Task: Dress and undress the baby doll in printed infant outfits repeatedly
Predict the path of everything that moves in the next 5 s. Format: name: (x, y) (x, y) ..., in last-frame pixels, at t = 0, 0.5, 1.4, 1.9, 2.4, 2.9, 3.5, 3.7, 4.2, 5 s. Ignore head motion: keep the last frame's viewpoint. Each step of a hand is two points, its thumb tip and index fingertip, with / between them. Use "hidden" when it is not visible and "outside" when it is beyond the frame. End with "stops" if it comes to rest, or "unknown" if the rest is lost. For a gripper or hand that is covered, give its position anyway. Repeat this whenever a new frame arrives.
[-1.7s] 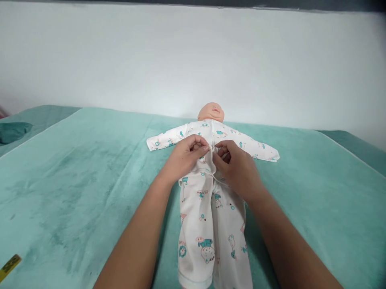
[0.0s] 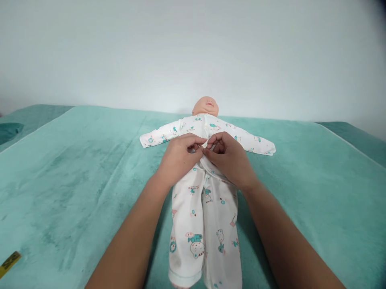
white printed baby shirt: (206, 136) (205, 137) (205, 137) (206, 139) (204, 145) (203, 142) (206, 143) (205, 143) (204, 145) (203, 149)
white printed baby pants: (204, 225) (204, 225) (204, 225) (204, 225) (204, 225) (204, 225) (204, 225) (204, 225) (204, 225) (207, 214)
left hand: (199, 150)/(209, 146) (198, 152)/(204, 148) (200, 148)/(204, 147) (197, 144)/(207, 137) (178, 141)/(186, 133) (152, 140)/(146, 132) (136, 141)/(139, 133) (153, 156)/(154, 144) (168, 180)/(172, 180) (199, 284)/(200, 253)
right hand: (206, 151)/(209, 147) (208, 154)/(209, 147) (208, 153)/(210, 146) (210, 146)/(214, 144) (223, 137)/(223, 129) (263, 146)/(264, 141) (275, 143)/(276, 139) (256, 160)/(257, 152) (243, 184)/(245, 186) (216, 269)/(229, 255)

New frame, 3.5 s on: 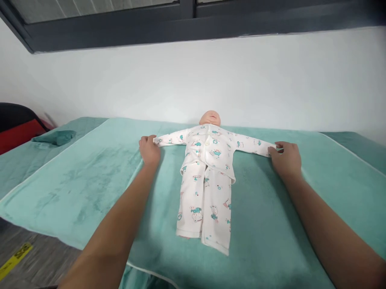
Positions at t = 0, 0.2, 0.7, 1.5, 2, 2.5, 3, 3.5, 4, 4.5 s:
white printed baby pants: (205, 205) (205, 205) (205, 205) (205, 200) (209, 201) (209, 205) (205, 204) (204, 196) (203, 199) (203, 208)
left hand: (154, 144)/(157, 138) (167, 155)/(168, 146) (177, 173)/(180, 172) (196, 241)/(198, 220) (181, 232)/(194, 220) (185, 233)/(191, 222) (183, 238)/(188, 231) (182, 238)/(190, 232) (180, 243)/(185, 236) (183, 173)/(186, 163)
right hand: (269, 148)/(272, 146) (247, 160)/(249, 154) (235, 178)/(237, 180) (211, 240)/(221, 230) (236, 238)/(243, 227) (249, 262)/(238, 261) (235, 263)/(234, 264) (198, 242)/(192, 238) (199, 255)/(192, 251) (212, 172)/(208, 164)

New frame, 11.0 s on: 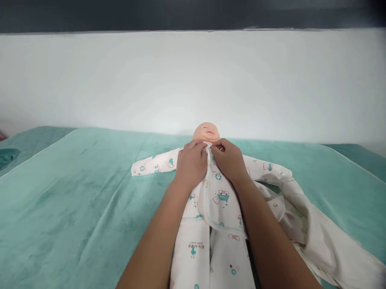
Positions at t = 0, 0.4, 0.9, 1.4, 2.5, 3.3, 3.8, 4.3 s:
left hand: (203, 149)/(210, 146) (202, 150)/(210, 146) (204, 151)/(206, 151) (203, 150)/(207, 149) (202, 156)/(212, 156) (209, 166)/(208, 166) (205, 164)/(208, 166) (206, 164)/(207, 167)
right hand: (215, 148)/(212, 151) (217, 148)/(215, 153) (217, 149)/(215, 155) (217, 149)/(210, 152) (219, 150)/(213, 149) (207, 158)/(210, 164) unknown

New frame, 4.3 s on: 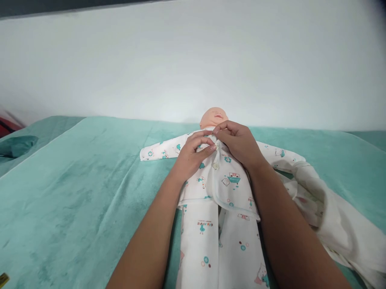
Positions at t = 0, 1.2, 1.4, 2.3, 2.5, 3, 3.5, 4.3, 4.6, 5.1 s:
white printed baby shirt: (217, 169) (214, 168) (215, 169) (216, 171) (212, 174) (209, 163) (184, 156) (179, 158) (178, 162) (187, 170)
baby doll: (215, 153) (215, 153) (215, 153) (215, 153) (215, 153) (215, 153) (215, 153) (211, 150) (213, 150) (230, 144)
left hand: (214, 146)/(215, 150) (215, 171)/(217, 170) (218, 172)/(217, 170) (220, 164)/(211, 168) (219, 155)/(207, 161) (193, 148)/(195, 147) (175, 143)/(180, 135) (174, 140)/(176, 140) (173, 141)/(176, 147) (166, 141)/(171, 140)
right hand: (215, 133)/(215, 136) (221, 171)/(220, 165) (222, 173)/(222, 164) (236, 158)/(234, 164) (246, 153)/(247, 156) (250, 175)/(247, 159) (251, 161)/(253, 156) (195, 140)/(193, 138) (182, 150)/(181, 149) (200, 130)/(197, 126)

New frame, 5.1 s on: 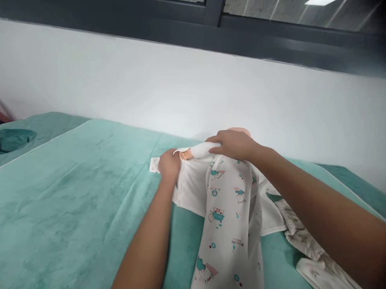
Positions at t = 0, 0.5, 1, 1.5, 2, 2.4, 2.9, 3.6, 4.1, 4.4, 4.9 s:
white printed baby shirt: (193, 183) (186, 184) (189, 189) (258, 197) (252, 193) (250, 193) (259, 196) stops
white printed baby pants: (229, 226) (229, 226) (229, 226) (229, 226) (229, 226) (229, 226) (229, 226) (226, 248) (225, 263) (227, 275) outside
baby doll: (234, 165) (220, 168) (219, 164) (213, 163) (207, 160) (204, 159) (204, 162) (214, 166) stops
left hand: (176, 154)/(180, 154) (179, 158)/(184, 151) (192, 157)/(199, 143) (248, 173)/(245, 172) (235, 160)/(235, 156) (238, 159)/(237, 154) (239, 160)/(234, 155) (213, 167)/(204, 177) (212, 221)/(197, 207) (210, 227)/(198, 221) (206, 262)/(198, 256)
right hand: (210, 149)/(206, 145) (199, 151)/(196, 146) (249, 178)/(243, 164) (253, 171)/(250, 162) (267, 172)/(266, 166) (274, 176)/(278, 171) (281, 166)/(279, 161) (235, 170)/(240, 177) (239, 212)/(246, 212) (250, 229)/(265, 245) (265, 277)/(268, 285)

